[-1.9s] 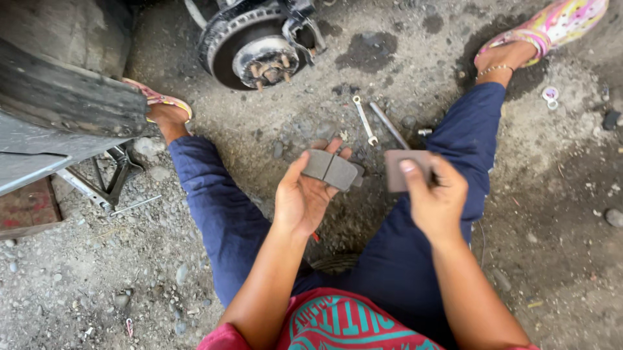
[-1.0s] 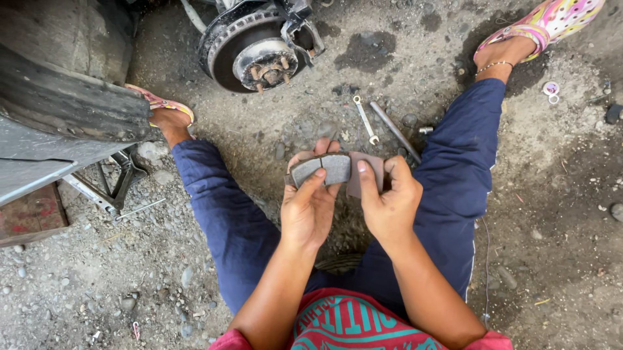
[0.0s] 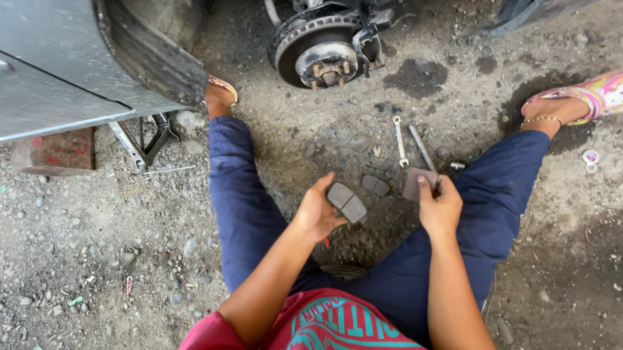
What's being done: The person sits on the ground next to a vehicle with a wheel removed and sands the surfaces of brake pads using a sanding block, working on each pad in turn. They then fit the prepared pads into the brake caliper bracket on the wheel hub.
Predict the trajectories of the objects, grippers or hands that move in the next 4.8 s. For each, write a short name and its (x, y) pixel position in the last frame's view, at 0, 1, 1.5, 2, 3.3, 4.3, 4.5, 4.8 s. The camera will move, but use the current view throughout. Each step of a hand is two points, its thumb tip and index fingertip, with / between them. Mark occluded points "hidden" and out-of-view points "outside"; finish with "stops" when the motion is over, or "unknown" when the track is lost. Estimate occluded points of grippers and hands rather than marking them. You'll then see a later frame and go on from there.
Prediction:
grey brake pad: (347, 202) (231, 142) (240, 146) (253, 149) (251, 145) (254, 144) (247, 147) (248, 147)
reddish-brown sandpaper piece: (420, 185) (354, 101) (319, 56) (306, 62) (321, 41) (297, 57) (292, 60) (308, 55)
vented brake rotor with hub: (322, 52) (322, 52) (319, 54) (317, 51) (294, 49) (270, 43) (261, 44) (271, 45)
left hand: (332, 174)/(353, 181) (194, 130)/(221, 122) (208, 133)/(232, 129) (222, 126)/(250, 129) (224, 126)/(249, 128) (225, 123)/(250, 123) (219, 128)/(242, 126) (222, 127)/(248, 129)
right hand: (421, 174)/(425, 181) (290, 117)/(283, 110) (321, 76)/(313, 59) (311, 80)/(306, 73) (329, 57)/(321, 41) (290, 128)/(293, 120) (299, 78)/(289, 66) (304, 68)/(305, 59)

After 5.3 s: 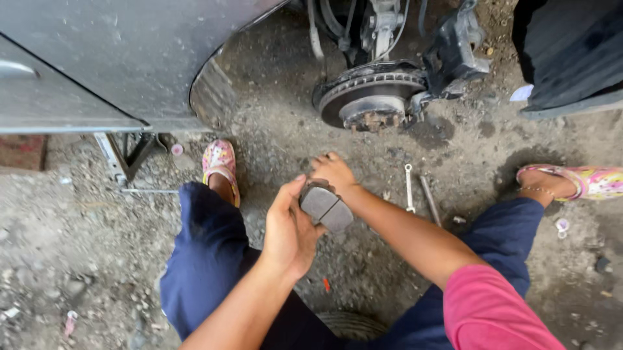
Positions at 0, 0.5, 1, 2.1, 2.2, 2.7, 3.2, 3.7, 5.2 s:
grey brake pad: (326, 208) (330, 214) (357, 214) (344, 215) (349, 215) (336, 215) (333, 217) (332, 215) (339, 215)
reddish-brown sandpaper piece: (380, 109) (392, 109) (371, 103) (381, 105) (383, 105) (395, 106) (395, 107) (371, 105) (399, 105)
left hand: (296, 185)/(320, 186) (302, 186)/(329, 191) (329, 180)/(353, 188) (308, 184)/(341, 192) (313, 182)/(344, 190) (296, 182)/(331, 189) (294, 184)/(329, 193) (295, 183)/(331, 191) (299, 184)/(337, 190)
right hand: (312, 180)/(316, 179) (388, 119)/(385, 108) (363, 126)/(363, 115) (373, 119)/(376, 107) (349, 141)/(348, 136) (392, 116)/(391, 103) (392, 117)/(392, 103) (376, 125)/(370, 109) (401, 113)/(400, 101)

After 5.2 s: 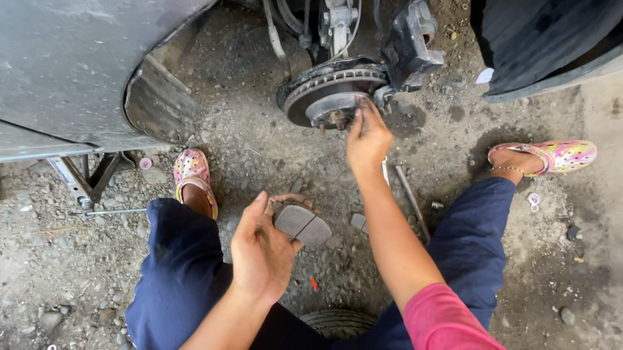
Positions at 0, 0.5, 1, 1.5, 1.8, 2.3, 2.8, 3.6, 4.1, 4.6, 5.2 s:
grey brake pad: (303, 226) (306, 228) (307, 227) (299, 228) (301, 227) (307, 231) (311, 228) (321, 215) (326, 215) (328, 214) (319, 216)
reddish-brown sandpaper piece: (360, 102) (365, 104) (358, 99) (369, 107) (363, 106) (358, 103) (356, 99) (363, 100) (361, 104) (368, 109) (345, 105)
left hand: (259, 198)/(299, 199) (261, 198)/(302, 201) (263, 195)/(303, 199) (253, 200)/(293, 202) (257, 199)/(296, 202) (263, 200)/(302, 202) (268, 196)/(308, 202) (281, 187)/(308, 189) (288, 183)/(316, 187) (291, 183)/(321, 188) (274, 185)/(311, 190)
right hand: (363, 110)/(362, 98) (365, 112)/(365, 100) (359, 111)/(354, 100) (369, 123)/(372, 106) (366, 125)/(368, 101) (362, 126)/(359, 103) (361, 124)/(358, 99) (361, 118)/(365, 98) (360, 123)/(364, 103) (363, 126)/(374, 100) (340, 130)/(335, 108)

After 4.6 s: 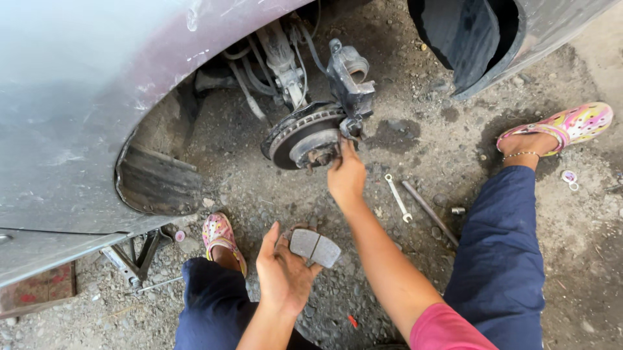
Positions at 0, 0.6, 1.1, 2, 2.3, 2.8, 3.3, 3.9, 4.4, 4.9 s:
grey brake pad: (314, 247) (303, 252) (296, 246) (390, 236) (395, 235) (405, 232) (399, 236) (387, 251) (380, 253) (380, 256)
reddish-brown sandpaper piece: (340, 144) (314, 148) (328, 161) (373, 228) (370, 232) (330, 200) (290, 169) (308, 198) (299, 156) (287, 187)
left hand: (274, 228)/(304, 225) (256, 233)/(292, 230) (282, 234)/(284, 228) (364, 232)/(366, 225) (373, 228)/(370, 224) (330, 153)/(332, 140) (297, 182)/(297, 173) (312, 191)/(313, 181) (304, 168)/(298, 150) (289, 185)/(280, 175)
right hand: (340, 159)/(342, 135) (316, 169)/(307, 153) (338, 181)/(328, 162) (384, 223)/(381, 220) (383, 228)/(380, 219) (390, 228)/(387, 222) (387, 234)/(384, 228) (375, 249)/(376, 242) (370, 254)/(370, 246) (369, 256)/(368, 249)

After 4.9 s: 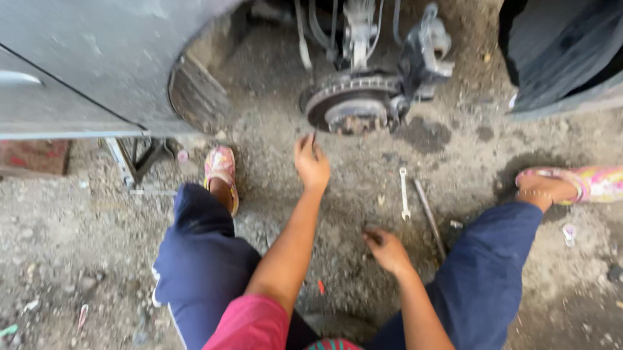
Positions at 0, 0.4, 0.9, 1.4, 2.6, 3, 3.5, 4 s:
grey brake pad: (374, 239) (371, 242) (368, 247) (359, 252) (380, 255) stops
reddish-brown sandpaper piece: (313, 142) (313, 179) (336, 121) (308, 153) (312, 146) (324, 134) (326, 138) (321, 133)
left hand: (316, 141)/(311, 127) (320, 157)/(318, 152) (334, 132)/(336, 107) (309, 149)/(307, 134) (318, 140)/(317, 122) (324, 145)/(328, 124) (326, 138)/(326, 124) (323, 130)/(318, 123)
right hand: (363, 236)/(364, 230) (360, 240)/(361, 233) (354, 243)/(356, 237) (343, 252)/(345, 244) (397, 36)/outside (396, 39)/outside (391, 46)/outside (392, 50)/(429, 4)

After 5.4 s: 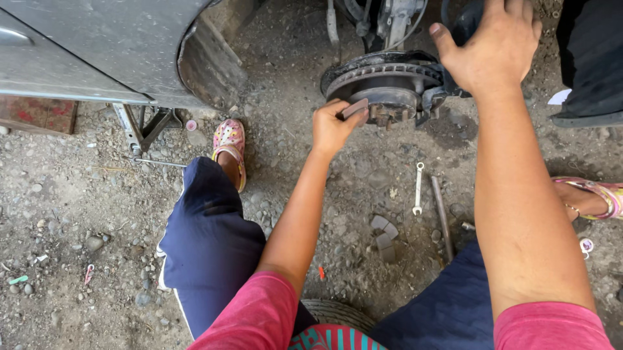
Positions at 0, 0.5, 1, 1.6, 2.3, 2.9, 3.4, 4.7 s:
reddish-brown sandpaper piece: (354, 109) (353, 107) (354, 105) (354, 108) (355, 109) (338, 114) (352, 108) (357, 104)
left hand: (364, 112)/(352, 111) (365, 109)/(354, 109) (366, 105)/(360, 97) (364, 107)/(359, 100) (363, 111)/(356, 105) (350, 111)/(339, 116) (361, 110)/(351, 106) (365, 107)/(355, 100)

